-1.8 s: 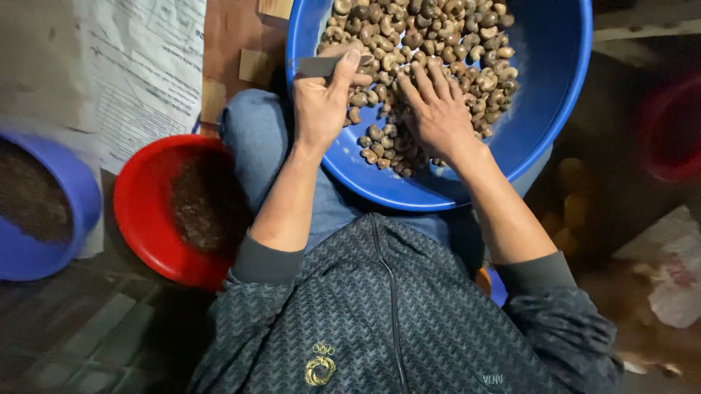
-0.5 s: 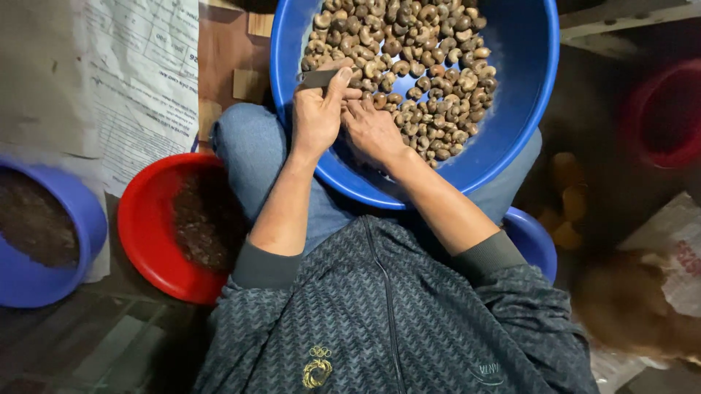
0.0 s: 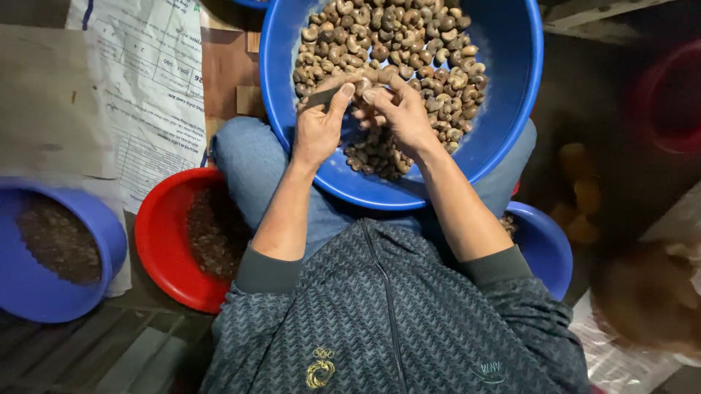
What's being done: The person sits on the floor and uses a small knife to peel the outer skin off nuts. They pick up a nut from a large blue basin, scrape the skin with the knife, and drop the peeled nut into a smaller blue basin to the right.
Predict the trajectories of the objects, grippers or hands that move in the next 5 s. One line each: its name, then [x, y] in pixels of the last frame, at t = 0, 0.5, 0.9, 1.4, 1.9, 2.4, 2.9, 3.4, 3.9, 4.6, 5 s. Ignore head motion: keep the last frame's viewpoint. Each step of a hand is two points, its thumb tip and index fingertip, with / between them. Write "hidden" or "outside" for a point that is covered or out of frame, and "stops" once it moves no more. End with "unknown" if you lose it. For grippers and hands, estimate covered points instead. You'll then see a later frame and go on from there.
brown cashew nut: [364, 88] [369, 91] [374, 86] [376, 84] [378, 86] [372, 90] [375, 91] [372, 89] [366, 93] stops
left hand: [350, 91]/[357, 82] [355, 92]/[365, 82] [361, 94]/[366, 79] [353, 90]/[359, 78] [360, 95]/[368, 84] [358, 93]/[364, 81] [361, 95]/[368, 84] [357, 89]/[361, 79] [365, 92]/[367, 85] [365, 94]/[370, 88] [361, 91]/[365, 84]
right hand: [370, 94]/[365, 79] [374, 97]/[369, 66] [375, 98]/[373, 67] [379, 97]/[374, 64] [373, 102]/[376, 65] [370, 106]/[373, 71] [369, 107]/[372, 73] [369, 107]/[372, 73] [360, 109]/[368, 77] stops

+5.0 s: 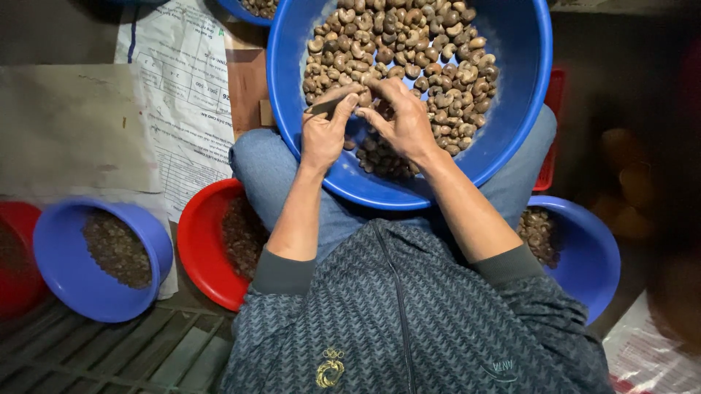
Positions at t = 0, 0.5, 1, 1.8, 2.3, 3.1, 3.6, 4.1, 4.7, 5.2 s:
small dark knife: [330, 105] [329, 107] [330, 109] [329, 107] [321, 106] [313, 99] [307, 106] [298, 103] [298, 103] [320, 112]
left hand: [358, 97]/[363, 90] [357, 96]/[363, 88] [361, 102]/[367, 90] [357, 102]/[361, 89] [348, 98]/[350, 85] [334, 92]/[337, 84] [329, 91]/[336, 90] [320, 92]/[323, 81] [317, 95]/[321, 87] [350, 101]/[354, 98]
right hand: [361, 109]/[368, 80] [367, 106]/[367, 79] [371, 103]/[364, 71] [374, 100]/[366, 70] [388, 94]/[363, 82] [591, 167]/[583, 164] [571, 220]/[572, 229] [377, 129]/[365, 127] [359, 147]/[350, 140] [376, 99]/[377, 85]

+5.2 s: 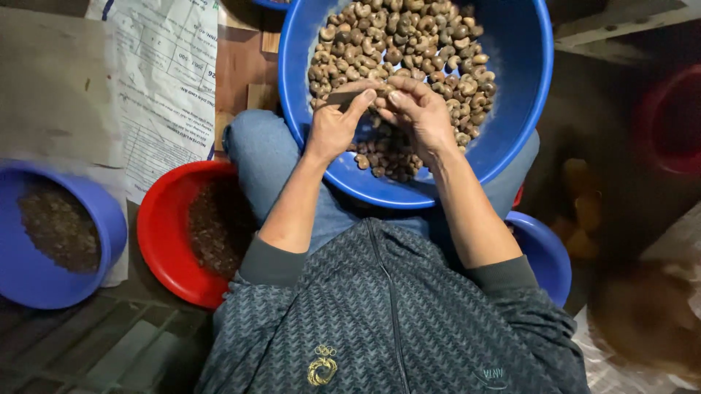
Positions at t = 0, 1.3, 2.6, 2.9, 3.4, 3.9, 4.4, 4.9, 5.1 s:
small dark knife: [343, 97] [341, 95] [341, 98] [344, 94] [346, 93] [351, 100] [344, 92] [310, 95] [302, 108]
left hand: [376, 91]/[379, 89] [372, 90]/[375, 85] [372, 94]/[377, 86] [375, 94]/[380, 89] [374, 91]/[382, 89] [385, 96]/[389, 92] [371, 83]/[376, 83] [334, 75]/[338, 68] [323, 86]/[325, 78]
right hand: [394, 95]/[395, 81] [385, 98]/[391, 79] [393, 93]/[392, 81] [396, 97]/[400, 80] [390, 99]/[397, 81] [380, 106]/[385, 83] [562, 148]/[578, 138] [521, 266]/[532, 270] [519, 252]/[527, 255]

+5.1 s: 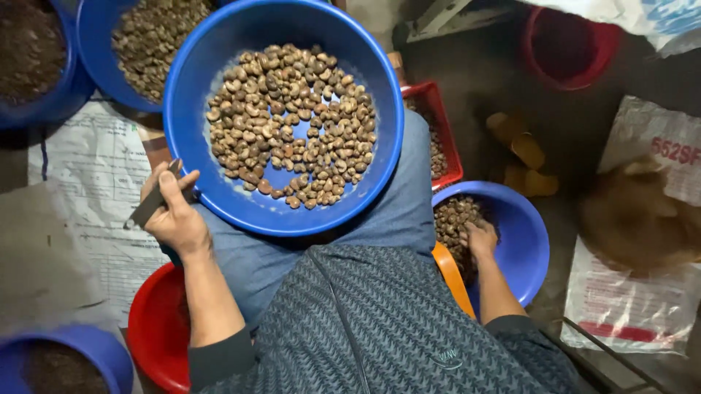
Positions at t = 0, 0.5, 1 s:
small dark knife: [152, 202] [153, 204] [151, 239]
left hand: [164, 175]/[164, 168] [160, 179]/[160, 169] [163, 207]/[160, 199]
right hand: [461, 222]/[471, 221] [396, 129]/[417, 110] [418, 88]/[412, 84]

